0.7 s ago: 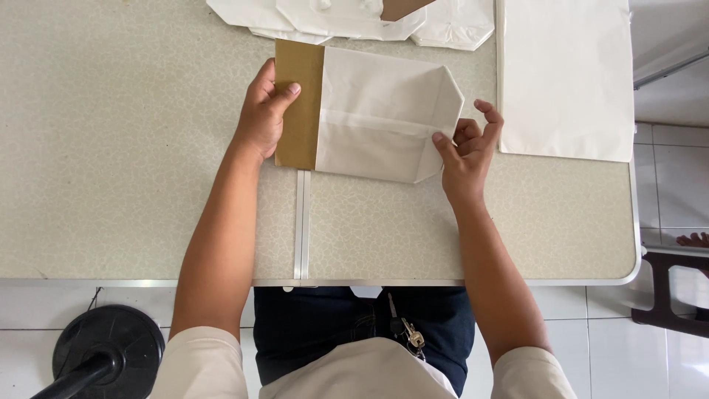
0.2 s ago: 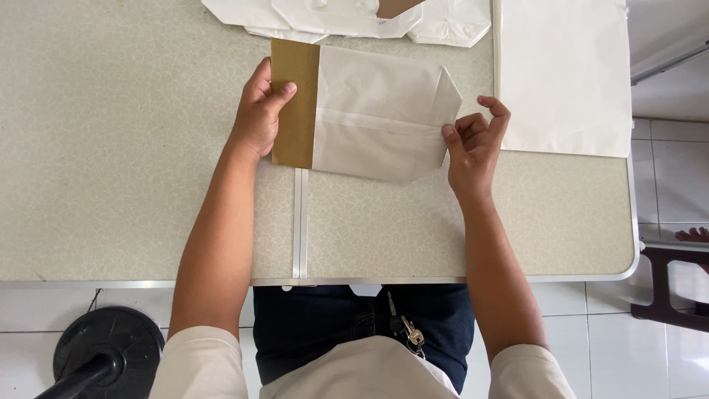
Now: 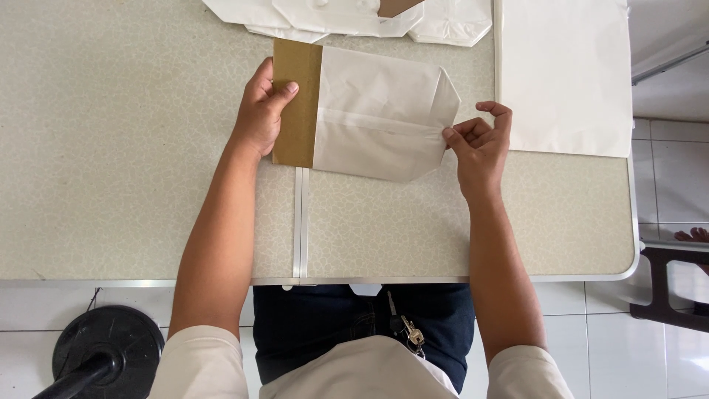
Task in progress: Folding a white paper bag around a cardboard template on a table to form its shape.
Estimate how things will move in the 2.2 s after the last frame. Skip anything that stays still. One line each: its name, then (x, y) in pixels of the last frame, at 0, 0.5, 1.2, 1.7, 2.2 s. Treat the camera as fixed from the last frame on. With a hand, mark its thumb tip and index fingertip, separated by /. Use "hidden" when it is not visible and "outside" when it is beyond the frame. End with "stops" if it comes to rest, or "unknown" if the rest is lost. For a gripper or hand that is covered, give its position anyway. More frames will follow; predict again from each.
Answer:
white paper bag: (382, 114) (380, 117) (375, 122) (397, 131) (397, 129)
left hand: (297, 84)/(300, 73) (295, 85)/(300, 71) (294, 74)/(278, 90) (283, 69)/(275, 80) (275, 65)/(261, 86)
right hand: (449, 132)/(477, 109) (446, 133)/(470, 115) (436, 142)/(457, 117) (455, 142)/(472, 121) (455, 133)/(474, 101)

